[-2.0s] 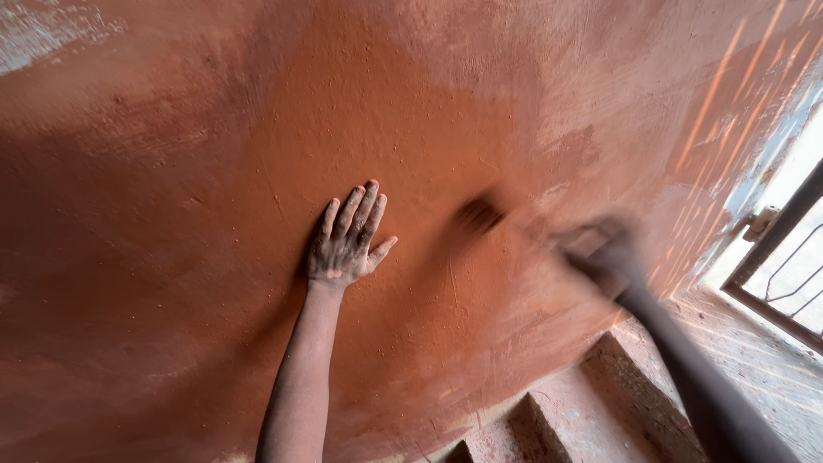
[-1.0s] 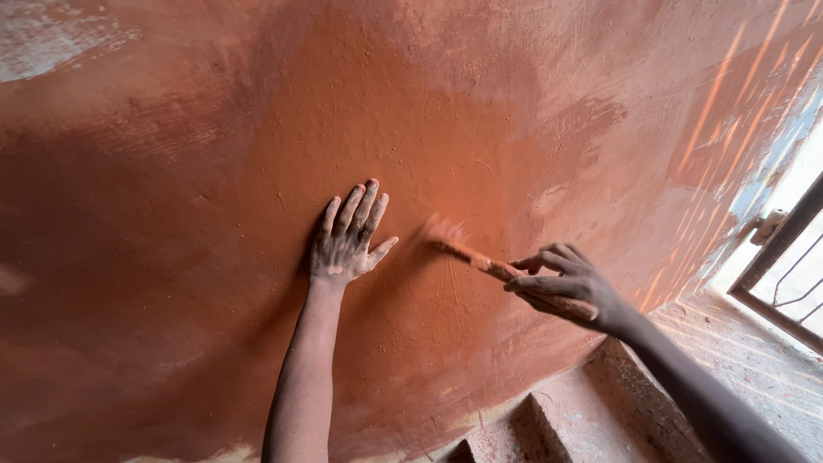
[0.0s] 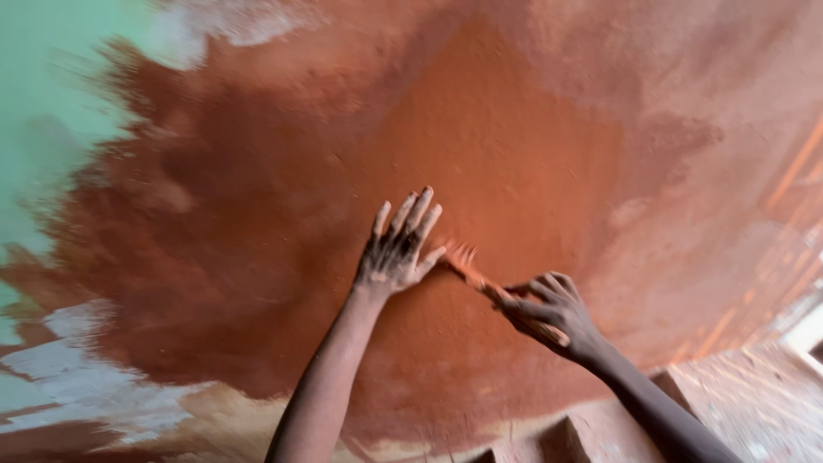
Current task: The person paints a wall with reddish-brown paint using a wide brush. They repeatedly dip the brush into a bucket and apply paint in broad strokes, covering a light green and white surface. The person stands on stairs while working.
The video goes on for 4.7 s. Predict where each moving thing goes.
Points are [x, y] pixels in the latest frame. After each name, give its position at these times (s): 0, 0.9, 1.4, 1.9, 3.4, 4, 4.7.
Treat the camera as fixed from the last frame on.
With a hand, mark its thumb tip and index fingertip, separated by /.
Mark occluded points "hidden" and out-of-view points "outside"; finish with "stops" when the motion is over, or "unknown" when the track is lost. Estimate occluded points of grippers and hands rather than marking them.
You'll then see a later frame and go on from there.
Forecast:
wide paint brush: [482, 284] [483, 223] [419, 263] [352, 277] [441, 297] [419, 331] [420, 363]
left hand: [440, 249]/[433, 204] [388, 292]/[365, 258] [424, 295]/[428, 282] [357, 314]/[351, 297] [311, 302]/[298, 273] [310, 288]/[300, 258] [298, 357]/[284, 332]
right hand: [524, 299]/[514, 284] [479, 273]/[478, 254] [434, 321]/[429, 284] [372, 318]/[368, 300] [432, 343]/[451, 308] [408, 377]/[427, 345] [404, 410]/[423, 382]

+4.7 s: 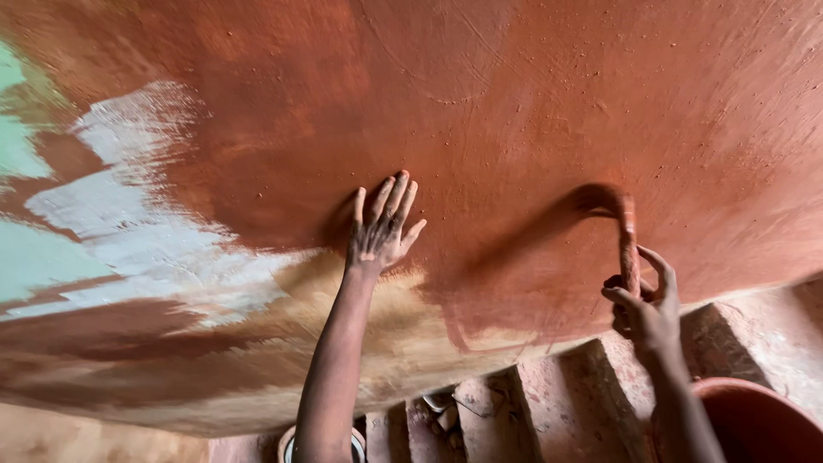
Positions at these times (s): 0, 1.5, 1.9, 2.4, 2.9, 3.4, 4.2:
wide paint brush: [626, 231] [481, 326] [453, 327] [425, 244] [437, 288] [443, 298] [438, 269]
left hand: [428, 226]/[417, 186] [443, 205]/[422, 163] [364, 250]/[337, 223] [371, 254]/[345, 221] [380, 278]/[354, 222] [371, 268]/[358, 221] [378, 273]/[360, 232]
right hand: [600, 295]/[626, 258] [481, 361]/[494, 336] [452, 325]/[456, 315] [447, 294]/[439, 281] [444, 287]/[440, 290] [446, 335]/[437, 336] [439, 309]/[446, 285]

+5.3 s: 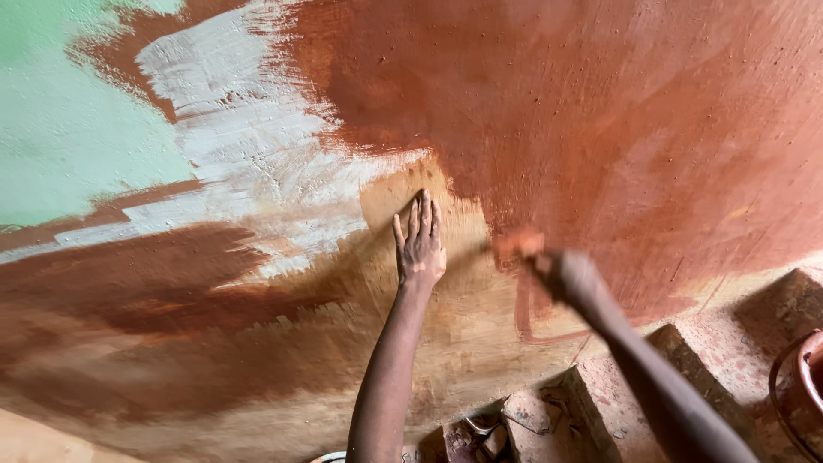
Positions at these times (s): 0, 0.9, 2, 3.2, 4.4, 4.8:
wide paint brush: [527, 248] [536, 162] [522, 262] [526, 193] [476, 295] [463, 300]
left hand: [437, 249]/[432, 200] [425, 251]/[429, 204] [454, 263]/[428, 227] [466, 262]/[453, 229] [485, 321]/[490, 324] [481, 327]/[476, 322]
right hand: [535, 263]/[532, 244] [546, 205]/[549, 187] [536, 289]/[529, 272] [538, 225]/[543, 207] [502, 369]/[512, 340] [524, 393]/[525, 373]

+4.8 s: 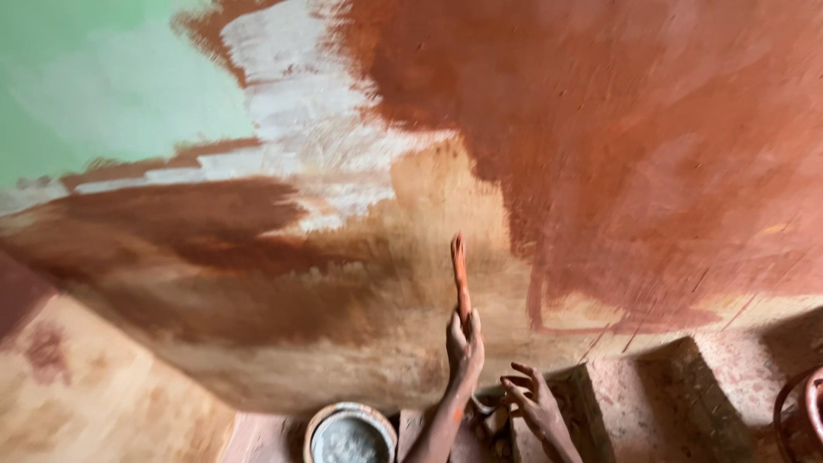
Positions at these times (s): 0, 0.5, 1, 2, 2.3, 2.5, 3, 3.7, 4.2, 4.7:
wide paint brush: [462, 286] [416, 184] [430, 211] [432, 237] [472, 213] [480, 209] [486, 230] [487, 266] [499, 249] [510, 279]
left hand: [474, 312]/[471, 307] [432, 230]/[408, 211] [436, 242]/[445, 249] [431, 280]/[430, 268] [429, 274]/[427, 259] [432, 269]/[424, 256] [425, 243]/[416, 227] [429, 239]/[422, 225] [405, 218]/[398, 207] [423, 221]/[413, 183]
right hand: [508, 379]/[513, 363] [479, 331]/[481, 309] [442, 285]/[455, 266] [438, 276]/[450, 274] [470, 257]/[470, 255] [475, 256]/[478, 256] [487, 265]/[492, 263] [491, 290]/[482, 306] [502, 273]/[508, 277] [502, 299]/[499, 306]

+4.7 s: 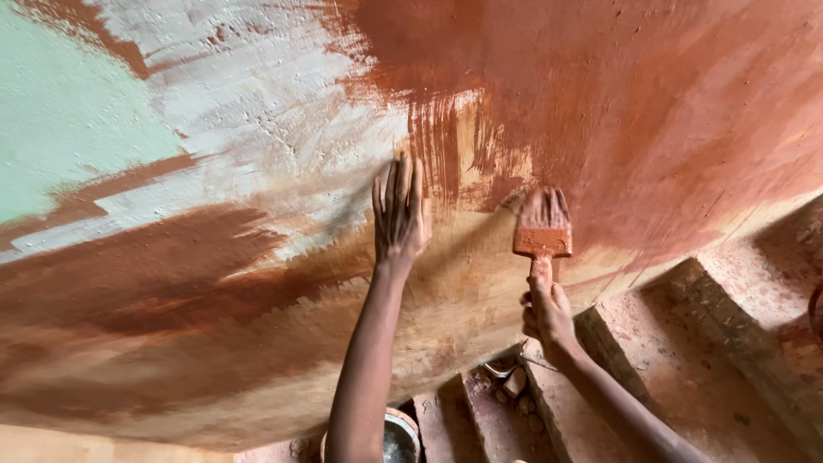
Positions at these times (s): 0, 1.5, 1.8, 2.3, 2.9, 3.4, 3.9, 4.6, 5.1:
wide paint brush: [541, 248] [491, 209] [540, 220] [515, 213] [484, 221] [497, 199] [472, 184] [486, 136] [471, 162]
left hand: [430, 203]/[412, 160] [413, 224]/[404, 162] [424, 238]/[402, 166] [499, 251]/[532, 232] [481, 245]/[487, 231] [509, 220]/[503, 203] [487, 217]/[480, 209] [501, 170]/[493, 160] [492, 186]/[492, 172]
right hand: [539, 275]/[533, 280] [516, 276]/[516, 225] [543, 268]/[551, 245] [518, 265]/[534, 235] [508, 271]/[495, 256] [547, 250]/[533, 247] [566, 240]/[548, 238] [563, 226]/[544, 222] [550, 120]/[554, 90]

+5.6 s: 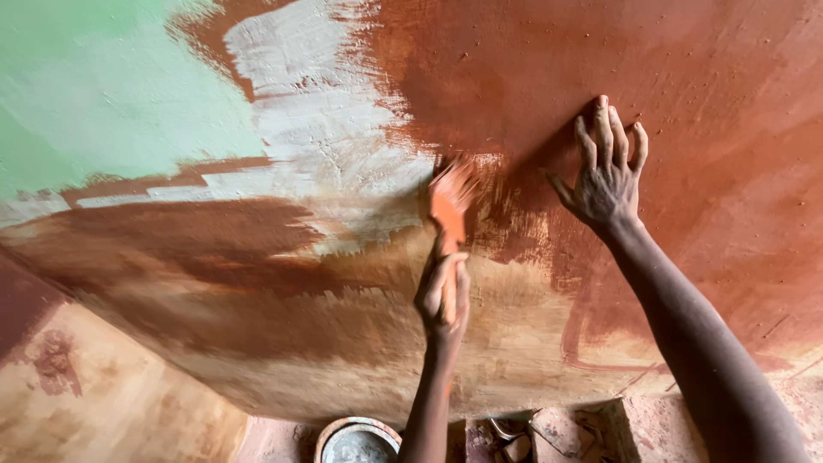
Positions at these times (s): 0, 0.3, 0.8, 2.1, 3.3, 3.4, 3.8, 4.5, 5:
wide paint brush: [449, 221] [440, 216] [429, 189] [497, 270] [495, 276] [489, 273] [455, 170] [487, 212] [500, 225]
left hand: [464, 262]/[463, 254] [472, 267]/[478, 263] [451, 233]/[456, 208] [486, 275]/[506, 268] [487, 285]/[499, 283] [482, 290]/[496, 289] [449, 228]/[467, 219] [446, 223]/[457, 209] [455, 223]/[432, 184]
right hand: [546, 174]/[584, 115] [540, 174]/[578, 116] [547, 177]/[572, 117] [544, 175]/[575, 116] [542, 191]/[576, 121] [535, 205]/[573, 130] [457, 318]/[501, 235] [493, 259]/[503, 235] [502, 265]/[509, 248]

